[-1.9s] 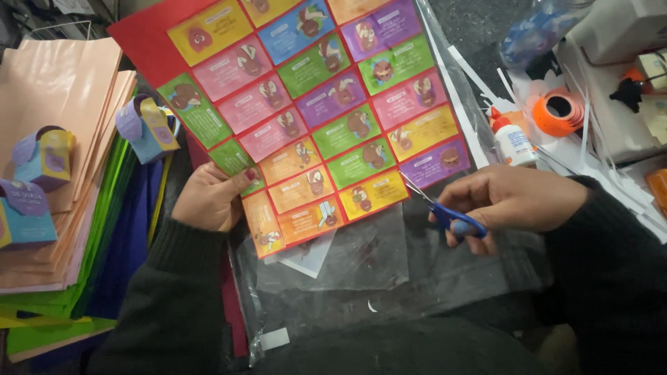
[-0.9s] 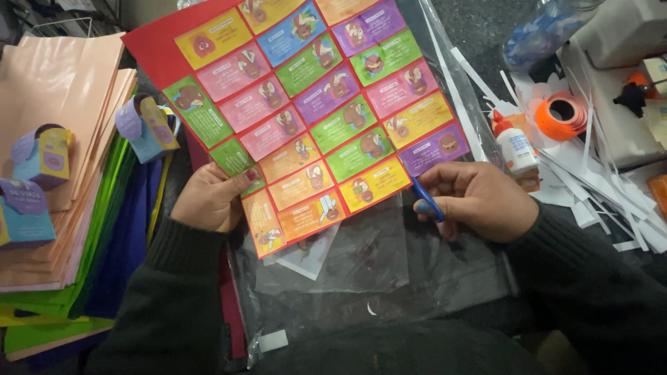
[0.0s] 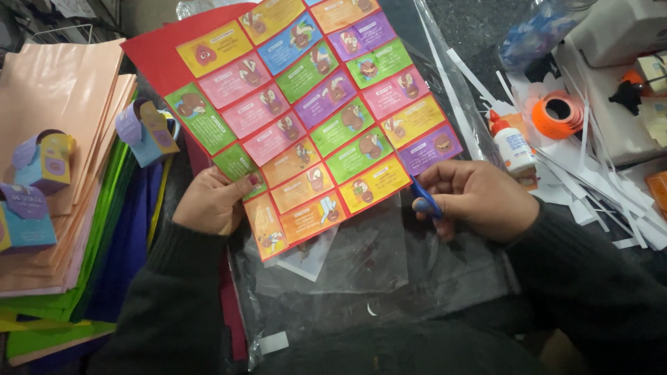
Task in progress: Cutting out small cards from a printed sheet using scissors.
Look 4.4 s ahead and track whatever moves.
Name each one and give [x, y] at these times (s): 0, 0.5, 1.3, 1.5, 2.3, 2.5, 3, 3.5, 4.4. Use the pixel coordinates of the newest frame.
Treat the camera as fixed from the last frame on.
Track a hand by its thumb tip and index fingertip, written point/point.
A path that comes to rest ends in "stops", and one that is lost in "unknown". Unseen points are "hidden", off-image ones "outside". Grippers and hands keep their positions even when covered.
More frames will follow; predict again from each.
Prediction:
red printed card sheet: [299, 115] [298, 117] [305, 120] [305, 120] [308, 122] [313, 124] stops
left hand: [254, 178]/[265, 162] [258, 180]/[270, 167] [259, 181]/[272, 164] [259, 181]/[272, 165] [265, 185]/[276, 169] [265, 185]/[277, 171] [265, 185]/[277, 172] [266, 187]/[278, 173] [266, 191]/[278, 178]
right hand: [426, 201]/[418, 189] [430, 202]/[425, 193] [420, 200]/[406, 183] [418, 201]/[407, 182] [423, 199]/[408, 181] [425, 198]/[406, 183] [421, 197]/[407, 181] [419, 196]/[405, 182] [418, 193]/[404, 177]

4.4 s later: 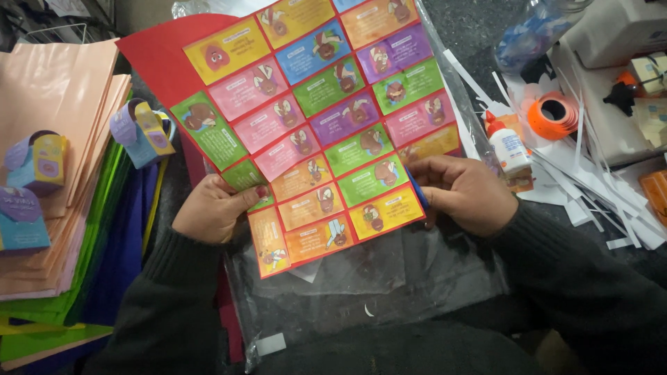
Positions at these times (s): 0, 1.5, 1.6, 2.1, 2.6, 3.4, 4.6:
red printed card sheet: [308, 127] [304, 145] [304, 145] [305, 143] [309, 147] [315, 150] [321, 162]
left hand: [262, 191]/[274, 178] [255, 182]/[257, 168] [256, 182]/[258, 169] [256, 183]/[261, 165] [257, 185]/[260, 169] [264, 190]/[267, 171] [273, 200]/[279, 180]
right hand: [415, 192]/[400, 176] [416, 206]/[399, 184] [416, 206]/[398, 184] [416, 199]/[402, 182] [415, 204]/[400, 184] [416, 198]/[401, 180] [417, 196]/[399, 175]

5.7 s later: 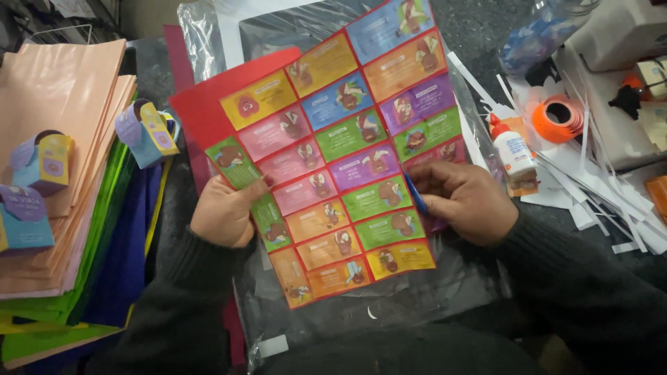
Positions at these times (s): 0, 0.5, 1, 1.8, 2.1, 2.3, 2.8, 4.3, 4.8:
red printed card sheet: [323, 162] [329, 175] stops
blue-handled scissors: [414, 192] [417, 190] [417, 187] [414, 176] [413, 173] [412, 173] [409, 168] [403, 147] [402, 144]
right hand: [415, 201]/[401, 182] [417, 200]/[403, 175] [418, 196]/[406, 178] [415, 182]/[403, 162] [412, 177]/[400, 164] [411, 178]/[399, 164] [408, 174]/[396, 156] [403, 153]/[389, 134] [403, 150]/[389, 135]

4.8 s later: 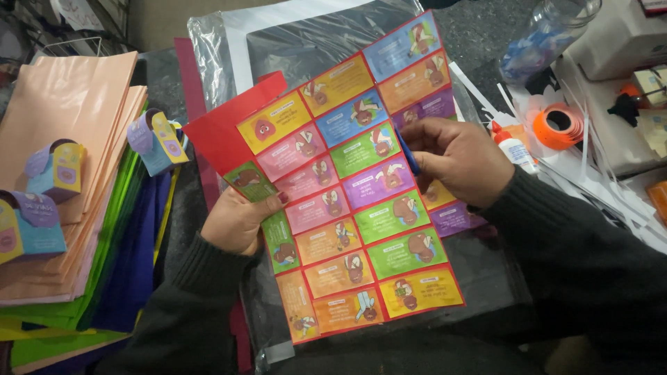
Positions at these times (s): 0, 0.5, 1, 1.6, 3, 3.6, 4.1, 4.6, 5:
blue-handled scissors: [406, 152] [406, 149] [403, 142] [402, 141] [398, 131] [397, 126] stops
right hand: [408, 158]/[393, 143] [407, 158]/[393, 140] [404, 148]/[391, 135] [403, 148]/[392, 134] [403, 138]/[391, 124] [404, 134]/[389, 118] [403, 138]/[387, 125] [398, 136]/[386, 126] [395, 130]/[385, 123]

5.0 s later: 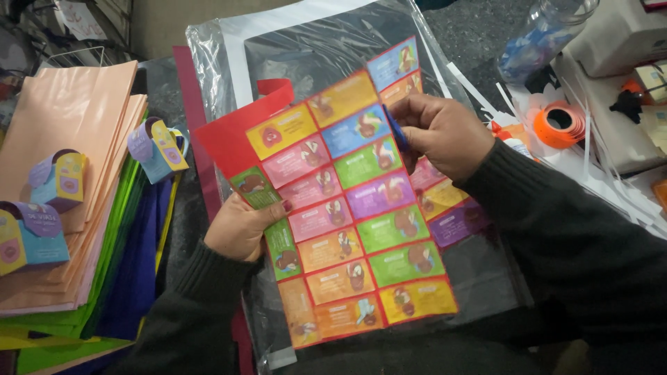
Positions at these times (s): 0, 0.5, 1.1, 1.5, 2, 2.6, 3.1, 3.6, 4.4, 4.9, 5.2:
red printed card sheet: [340, 191] [319, 179] [267, 149] [269, 151] [270, 150] [268, 148] [266, 147] [272, 149] [275, 153] stops
blue-handled scissors: [394, 125] [426, 119] [436, 251] [412, 236] [412, 235] [412, 234] [410, 228] [411, 229] [406, 227] [406, 227] [427, 242]
left hand: [287, 204]/[291, 172] [276, 197]/[275, 166] [229, 174]/[221, 145] [230, 173]/[220, 147] [231, 174]/[222, 150] [230, 176]/[220, 149] [227, 175]/[217, 146] [232, 178]/[222, 151] [238, 181]/[229, 152] [238, 182]/[227, 152] [241, 181]/[233, 154]
right hand: [391, 130]/[381, 123] [427, 140]/[416, 127] [446, 267]/[417, 247] [419, 256]/[396, 235] [422, 258]/[396, 237] [421, 254]/[399, 234] [423, 243]/[403, 233] [422, 243]/[400, 229] [418, 240]/[395, 223] [418, 238]/[399, 224] [438, 262]/[419, 246]

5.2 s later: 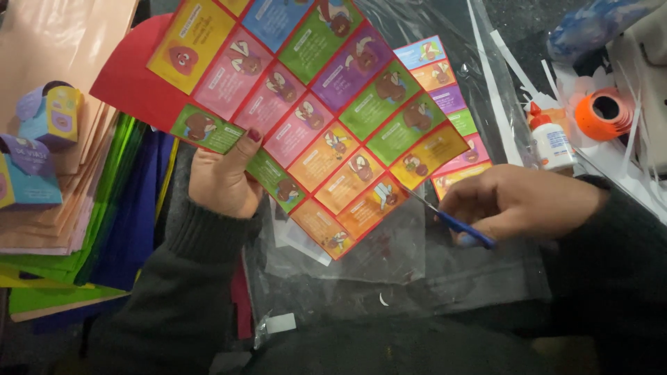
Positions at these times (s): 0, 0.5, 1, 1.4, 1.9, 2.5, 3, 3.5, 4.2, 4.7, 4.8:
red printed card sheet: [297, 109] [311, 114] [311, 115] [310, 116] [310, 117] [316, 116] [322, 118] [320, 118] [326, 120] [334, 120] [332, 120]
blue-handled scissors: [450, 220] [432, 214] [423, 204] [424, 201] [423, 200] [419, 193] [419, 193] [418, 191] [415, 184] [412, 178] [412, 178]
left hand: [257, 134]/[249, 103] [270, 141]/[262, 111] [271, 141]/[262, 107] [270, 139]/[261, 107] [272, 139]/[263, 108] [279, 143]/[267, 109] [284, 147]/[276, 119] [282, 147]/[277, 116] [290, 149]/[279, 115] stops
right hand: [460, 242]/[439, 223] [450, 227]/[418, 209] [432, 217]/[411, 205] [430, 219]/[409, 204] [430, 217]/[409, 203] [422, 206]/[407, 193] [426, 206]/[407, 191] [426, 204]/[408, 192] [423, 197]/[406, 186] [417, 193]/[403, 184] [419, 192]/[405, 183]

